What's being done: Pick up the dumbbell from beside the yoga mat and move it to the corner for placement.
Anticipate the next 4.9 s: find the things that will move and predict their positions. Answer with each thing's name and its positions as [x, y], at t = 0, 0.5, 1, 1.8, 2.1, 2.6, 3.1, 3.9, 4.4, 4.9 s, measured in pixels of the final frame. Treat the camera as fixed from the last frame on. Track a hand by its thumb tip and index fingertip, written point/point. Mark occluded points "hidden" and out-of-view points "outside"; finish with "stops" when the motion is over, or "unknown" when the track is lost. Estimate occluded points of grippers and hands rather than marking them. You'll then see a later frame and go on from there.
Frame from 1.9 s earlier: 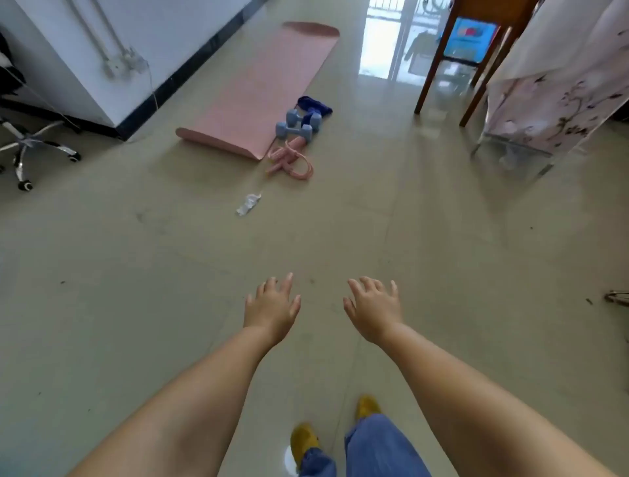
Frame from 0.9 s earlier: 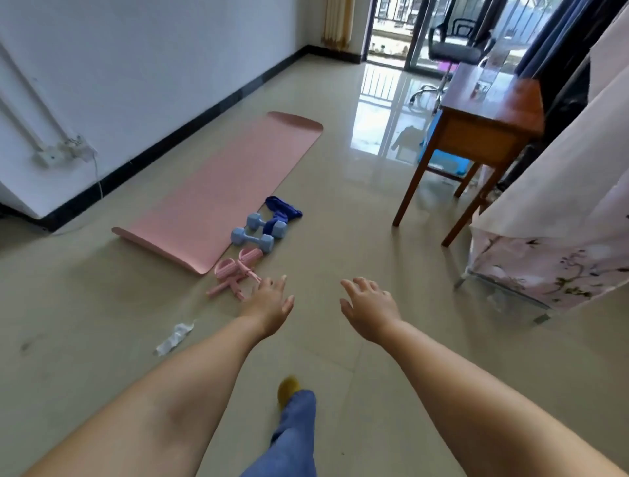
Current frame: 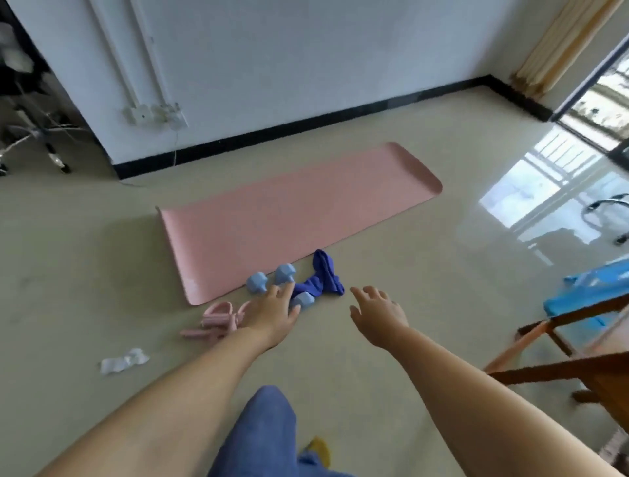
light blue dumbbell: [260, 286] [260, 286] [260, 286] [267, 299] [267, 299] [267, 299] [276, 294] [320, 211] [465, 182] [535, 136]
light blue dumbbell: [294, 286] [294, 286] [294, 286] [294, 286] [294, 286] [295, 287] [307, 271] [400, 207] [545, 204] [607, 155]
left hand: [297, 303]/[290, 283] [288, 262]/[278, 259] [275, 287]/[266, 285] [268, 294]/[268, 295] [268, 293]/[269, 294] [270, 292]/[270, 294] [281, 289]/[279, 289] [330, 206]/[330, 206] [476, 181]/[476, 180] [544, 139]/[544, 135]
right hand: [352, 303]/[352, 284] [321, 249]/[318, 242] [293, 277]/[293, 274] [302, 277]/[305, 276] [309, 277]/[312, 275] [286, 289]/[290, 289] [300, 273]/[302, 273] [385, 205]/[390, 205] [526, 201]/[532, 200] [593, 152]/[596, 151]

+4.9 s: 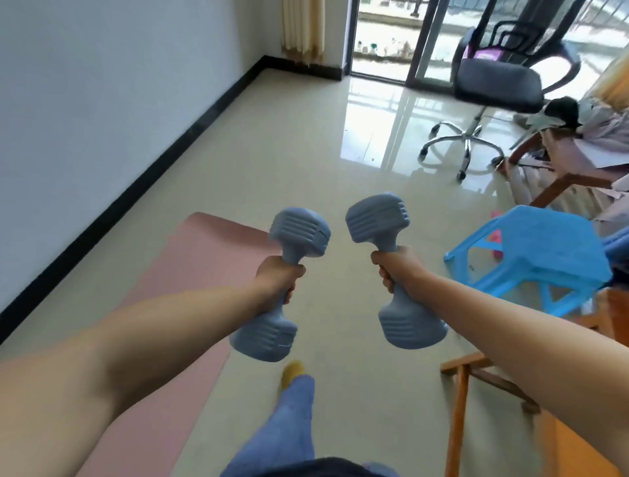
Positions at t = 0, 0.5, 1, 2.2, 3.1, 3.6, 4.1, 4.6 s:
light blue dumbbell: [282, 285] [350, 128] [351, 55] outside [322, 25] [322, 65] [324, 66] [325, 53]
light blue dumbbell: [396, 272] [413, 142] [396, 69] outside [339, 39] [332, 77] [334, 78] [334, 66]
left hand: [299, 275]/[294, 276] [354, 146]/[352, 145] [351, 78]/[350, 76] outside [322, 49]/[321, 47] [324, 83]/[323, 82] [327, 85]/[326, 84] [324, 74]/[321, 76]
right hand: [375, 264]/[378, 266] [399, 141]/[401, 140] [385, 71]/[386, 71] outside [336, 48]/[337, 47] [331, 84]/[332, 83] [333, 86]/[333, 85] [334, 75]/[339, 77]

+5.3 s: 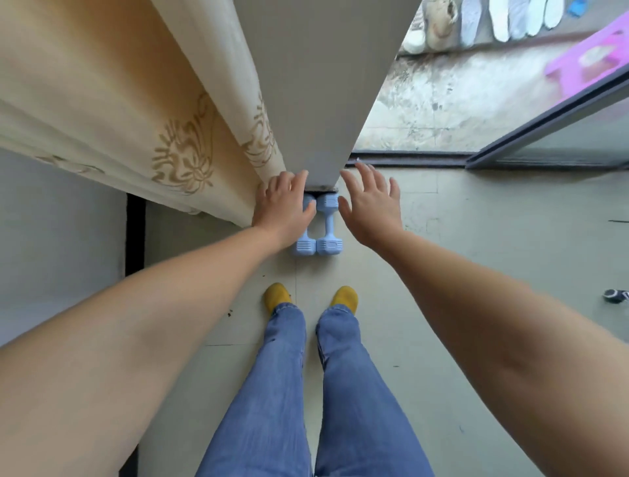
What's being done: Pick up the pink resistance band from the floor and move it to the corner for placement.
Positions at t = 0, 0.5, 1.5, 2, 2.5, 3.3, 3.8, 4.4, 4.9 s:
left hand: [310, 198]/[301, 171] [276, 217]/[253, 184] outside outside outside outside outside outside outside
right hand: [342, 194]/[345, 168] [324, 206]/[308, 172] outside outside outside outside outside outside outside

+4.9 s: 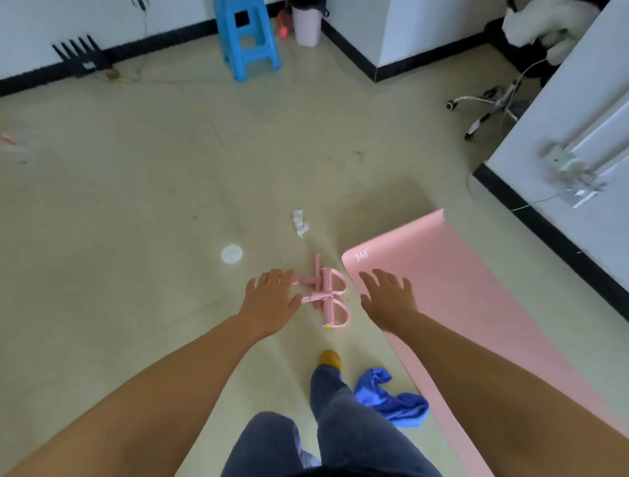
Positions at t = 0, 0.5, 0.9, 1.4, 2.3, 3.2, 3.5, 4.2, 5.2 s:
pink resistance band: [323, 295] [323, 295] [323, 295] [324, 292] [393, 227] outside outside hidden hidden
left hand: [301, 290]/[291, 268] [292, 268]/[296, 254] [302, 286]/[305, 276] [309, 282]/[309, 275] [365, 205]/[364, 195] outside outside unknown
right hand: [364, 290]/[363, 268] [343, 276]/[351, 267] [325, 304]/[335, 299] [329, 311]/[337, 308] [414, 271]/[430, 264] outside outside unknown

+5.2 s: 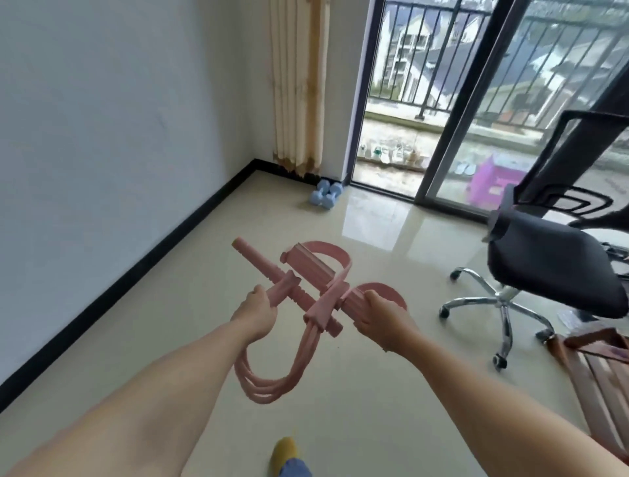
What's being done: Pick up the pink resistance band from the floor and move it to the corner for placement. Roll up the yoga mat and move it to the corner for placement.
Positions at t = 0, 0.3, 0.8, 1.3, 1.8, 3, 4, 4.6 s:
pink resistance band: [313, 307] [312, 223] [295, 151] [286, 124] [290, 167] [292, 188] [292, 188] hidden
left hand: [271, 303]/[261, 296] [280, 221]/[273, 217] [273, 155]/[266, 157] [269, 125]/[264, 127] [276, 169]/[273, 171] [275, 131]/[272, 132] [223, 112]/[211, 117] [246, 195]/[236, 210]
right hand: [358, 318]/[363, 306] [346, 231]/[351, 224] [318, 148]/[316, 146] [304, 126]/[306, 124] [302, 169]/[304, 170] [286, 130]/[288, 131] [229, 102]/[218, 103] [227, 173]/[210, 180]

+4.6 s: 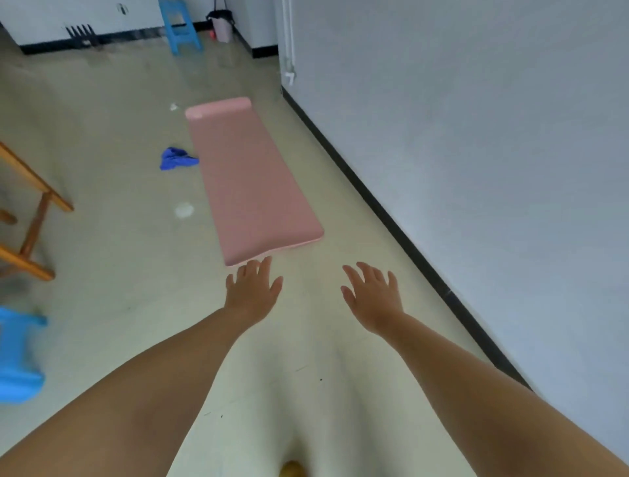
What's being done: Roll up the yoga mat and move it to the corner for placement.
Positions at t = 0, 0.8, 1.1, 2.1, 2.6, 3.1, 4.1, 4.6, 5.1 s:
pink yoga mat: [250, 177] [250, 177] [250, 177] [269, 233] [264, 221] [263, 215] stops
left hand: [277, 275]/[266, 255] [245, 172]/[238, 165] [228, 162]/[223, 159] [275, 250]/[275, 247] [268, 241]/[270, 231] [268, 244]/[272, 232] [258, 237]/[263, 235] [257, 235]/[258, 236] [252, 232]/[258, 226]
right hand: [345, 284]/[346, 262] [289, 153]/[288, 147] [271, 150]/[272, 146] [291, 253]/[288, 249] [278, 234]/[280, 234] [287, 245]/[275, 234] [284, 229]/[277, 230] [285, 228]/[280, 231] [281, 224]/[281, 225]

